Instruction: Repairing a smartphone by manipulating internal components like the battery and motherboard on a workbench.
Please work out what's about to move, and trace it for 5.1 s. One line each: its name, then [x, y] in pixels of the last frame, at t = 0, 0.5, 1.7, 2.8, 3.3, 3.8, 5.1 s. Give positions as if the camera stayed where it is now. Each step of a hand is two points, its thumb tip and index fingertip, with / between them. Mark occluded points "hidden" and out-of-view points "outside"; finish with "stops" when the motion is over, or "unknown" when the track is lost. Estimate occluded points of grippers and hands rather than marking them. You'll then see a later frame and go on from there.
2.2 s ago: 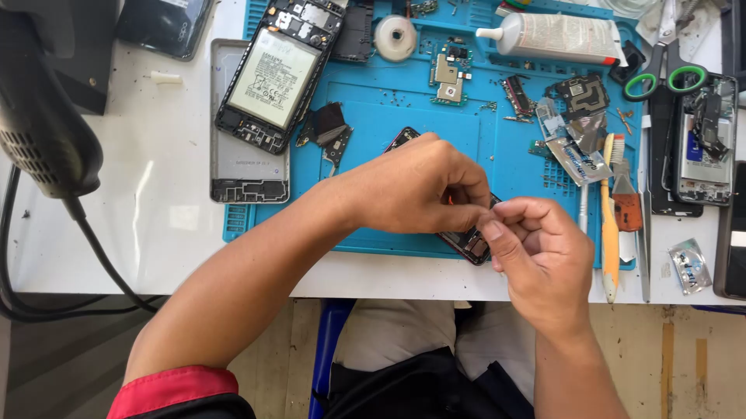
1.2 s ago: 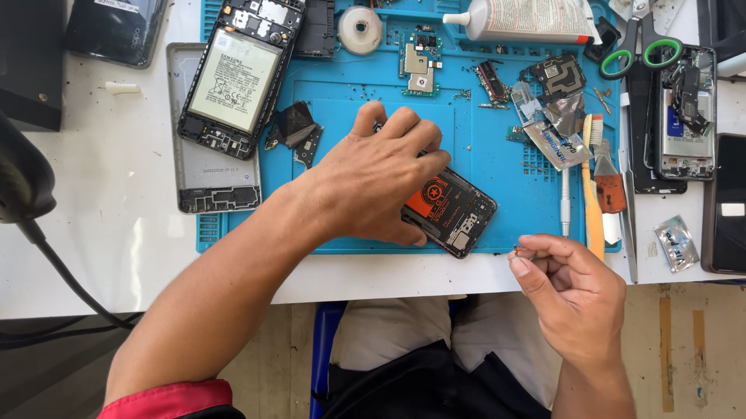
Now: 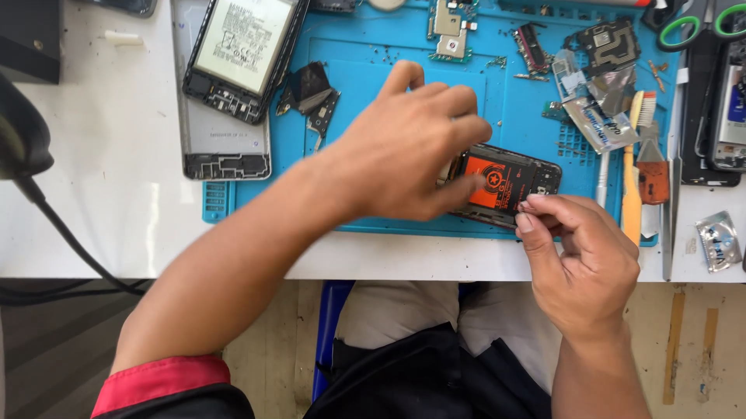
tiny phone button flex strip: [521, 208] [460, 207] [494, 211] hidden hidden hidden hidden
left hand: [481, 183]/[466, 147] [443, 204]/[440, 204] [427, 198]/[417, 199] [420, 200]/[415, 205] [421, 204]/[412, 205] [421, 204]/[414, 203] [416, 199]/[411, 203]
right hand: [528, 214]/[535, 202] [471, 210]/[484, 187] [511, 213]/[528, 208] [511, 233]/[488, 233] [480, 220]/[485, 214] [481, 219]/[485, 213] [484, 225]/[453, 212]

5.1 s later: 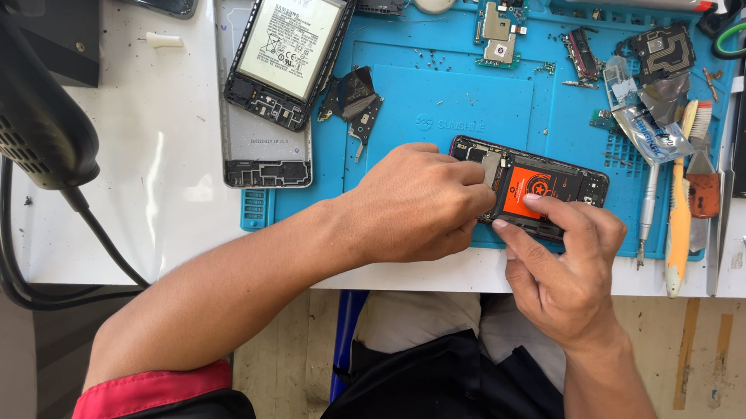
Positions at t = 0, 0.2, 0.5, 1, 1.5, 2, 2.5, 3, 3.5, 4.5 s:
left hand: [460, 211]/[455, 214] [457, 213]/[456, 211] [448, 214]/[457, 209] [468, 214]/[478, 215] [465, 214]/[473, 220] [468, 211]/[471, 215] [465, 214]/[464, 216] [474, 208]/[466, 215] stops
right hand: [529, 238]/[497, 224] [528, 237]/[498, 223] [529, 240]/[497, 224] [528, 238]/[501, 222] [528, 238]/[500, 222] [533, 242]/[501, 223] [532, 241]/[500, 224] [528, 237]/[505, 224] [544, 237]/[545, 226] [537, 237]/[536, 226]

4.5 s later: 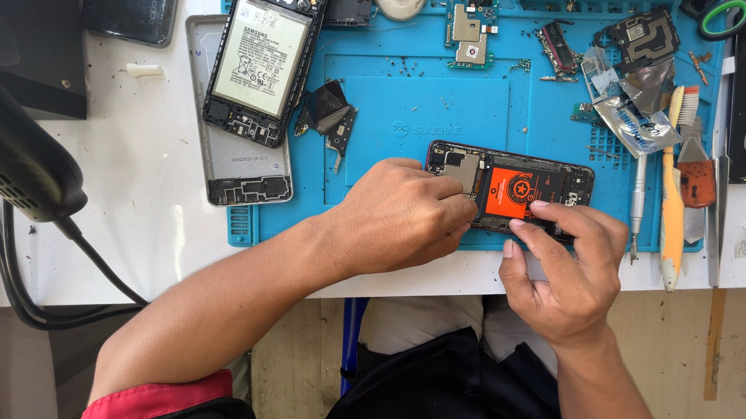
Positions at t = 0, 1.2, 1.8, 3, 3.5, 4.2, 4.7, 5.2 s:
open smartphone with orange battery: [507, 189] [508, 190] [510, 188] [520, 193] [525, 194] stops
left hand: [456, 211]/[444, 219] [440, 218]/[444, 227] [447, 211]/[431, 227] [484, 244]/[476, 266] [489, 241]/[470, 268] [463, 240]/[480, 224] [456, 238]/[476, 220] [476, 250]/[480, 218]
right hand: [517, 237]/[515, 226] [493, 247]/[487, 229] [497, 246]/[488, 228] [516, 256]/[502, 234] [510, 260]/[501, 230] [510, 257]/[501, 235] stops

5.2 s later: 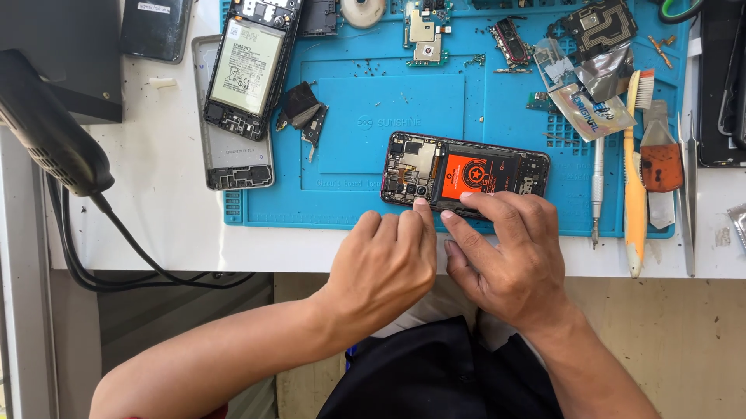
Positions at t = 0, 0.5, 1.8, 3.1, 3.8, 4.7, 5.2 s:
open smartphone with orange battery: [465, 178] [467, 178] [461, 176] [435, 179] [434, 180] [428, 176] [425, 173]
left hand: [419, 226]/[425, 198] [433, 225]/[422, 198] [402, 193]/[399, 202] [363, 202]/[368, 204] [364, 200]/[371, 202] [354, 200]/[363, 205] [351, 202]/[362, 205]
right hand: [452, 236]/[446, 215] [451, 236]/[449, 219] [466, 231]/[464, 218] [452, 196]/[451, 198] [443, 204]/[449, 193] [453, 198]/[455, 208] [464, 201]/[461, 206]

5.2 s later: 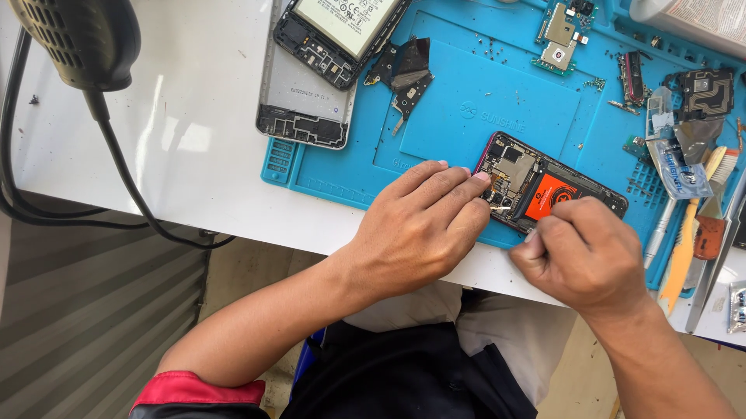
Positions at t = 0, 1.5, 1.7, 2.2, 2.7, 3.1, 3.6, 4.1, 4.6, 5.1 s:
open smartphone with orange battery: [547, 194] [575, 203] [578, 201] [567, 203] [560, 201] stops
tiny phone button flex strip: hidden [584, 227] [585, 223] [580, 220] [577, 217] [572, 216] [567, 231] [553, 232] hidden hidden
left hand: [477, 208]/[476, 211] [495, 203]/[495, 214] [505, 204]/[501, 223] [495, 192]/[495, 210] [498, 198]/[490, 215] [507, 196]/[494, 204] [507, 203]/[501, 204] [517, 197]/[503, 209] [510, 199]/[500, 210] [513, 199]/[497, 212]
right hand: [553, 228]/[548, 233] [594, 233]/[597, 227] [595, 228]/[596, 225] [584, 227]/[591, 224] [582, 222]/[586, 221] [579, 220]/[581, 219] [577, 236]/[581, 237] [562, 234]/[571, 232] [570, 249]/[541, 234] [556, 246]/[530, 231]

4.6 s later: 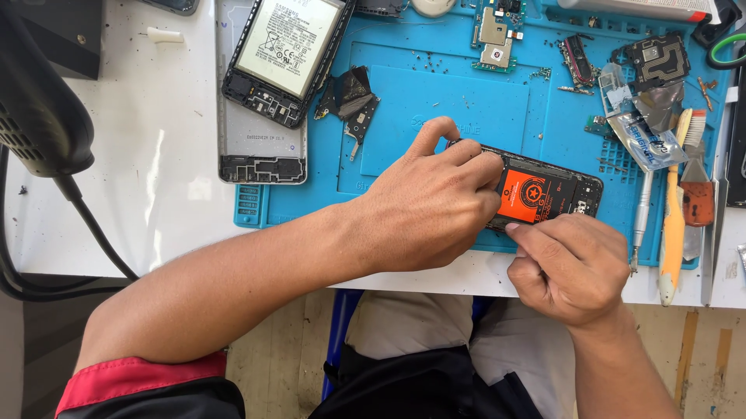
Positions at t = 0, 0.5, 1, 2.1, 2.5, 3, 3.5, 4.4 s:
left hand: [471, 201]/[464, 213] [473, 200]/[461, 215] [467, 201]/[461, 215] [474, 203]/[467, 224] [465, 204]/[454, 217] [482, 203]/[458, 227] [478, 202]/[464, 220] [467, 223]/[440, 239]
right hand: [544, 239]/[512, 230] [530, 239]/[501, 228] stops

